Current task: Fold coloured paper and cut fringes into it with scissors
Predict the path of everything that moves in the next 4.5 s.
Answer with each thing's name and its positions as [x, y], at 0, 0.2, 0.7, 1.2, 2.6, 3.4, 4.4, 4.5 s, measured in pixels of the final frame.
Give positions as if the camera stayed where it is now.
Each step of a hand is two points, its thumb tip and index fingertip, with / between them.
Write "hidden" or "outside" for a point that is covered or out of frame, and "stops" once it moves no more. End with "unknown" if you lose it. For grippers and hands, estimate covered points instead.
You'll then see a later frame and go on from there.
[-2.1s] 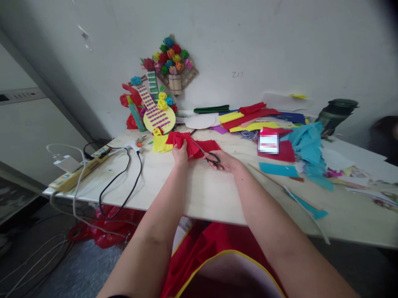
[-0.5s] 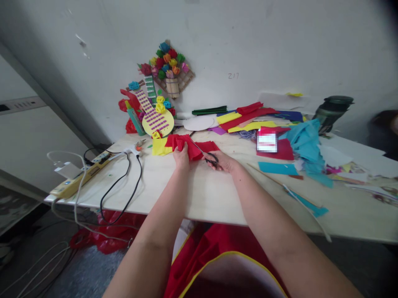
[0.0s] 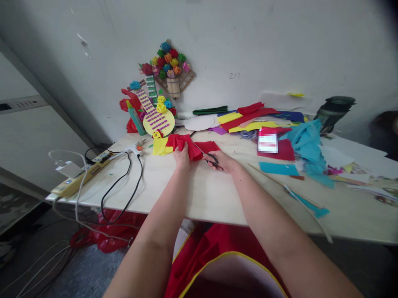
right hand: [203, 154]/[204, 161] [203, 154]/[204, 160] [203, 151]/[207, 160] [203, 152]/[206, 159] [202, 151]/[207, 157] [202, 152]/[210, 144] [202, 152]/[207, 144] [202, 152]/[207, 144]

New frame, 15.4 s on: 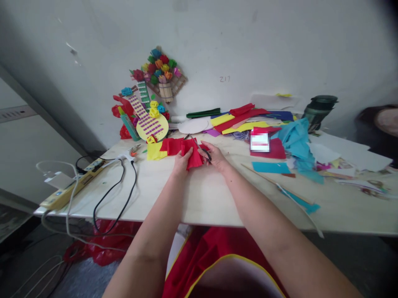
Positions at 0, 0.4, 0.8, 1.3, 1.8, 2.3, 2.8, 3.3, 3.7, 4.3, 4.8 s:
black-handled scissors: [201, 150] [203, 149] [203, 148] [203, 149] [209, 146] [221, 148] [230, 154] stops
left hand: [193, 148]/[192, 146] [195, 149]/[194, 148] [195, 150]/[194, 148] [195, 150]/[194, 148] [191, 147]/[190, 146] [188, 146]/[186, 145] [192, 147]/[190, 146] [193, 148]/[192, 148] [188, 147]/[183, 155] [187, 146]/[182, 156] [188, 147]/[185, 154]
right hand: [198, 150]/[200, 141] [201, 147]/[199, 144] [200, 147]/[199, 143] [200, 148]/[201, 141] [208, 145]/[207, 149] [221, 153]/[225, 152] [207, 143]/[206, 150] [199, 151]/[202, 157] [210, 145]/[209, 149] [210, 146]/[210, 142] [212, 147]/[210, 137]

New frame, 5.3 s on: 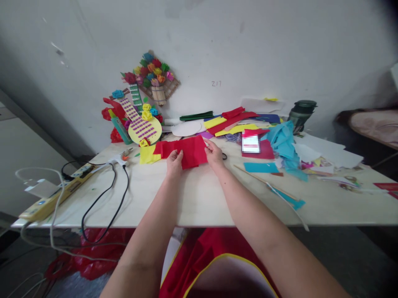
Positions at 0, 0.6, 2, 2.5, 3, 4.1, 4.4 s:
red crepe paper sheet: [193, 152] [194, 152] [195, 150] [186, 147] [169, 144] [161, 152] [161, 152]
red crepe paper sheet: [197, 151] [198, 151] [200, 148] [204, 145] [208, 141] [212, 140] [207, 143]
left hand: [184, 150]/[182, 152] [185, 151]/[183, 151] [187, 151]/[186, 152] [181, 149]/[180, 157] [163, 147]/[164, 151] [200, 161]/[195, 158] [192, 163]/[193, 161]

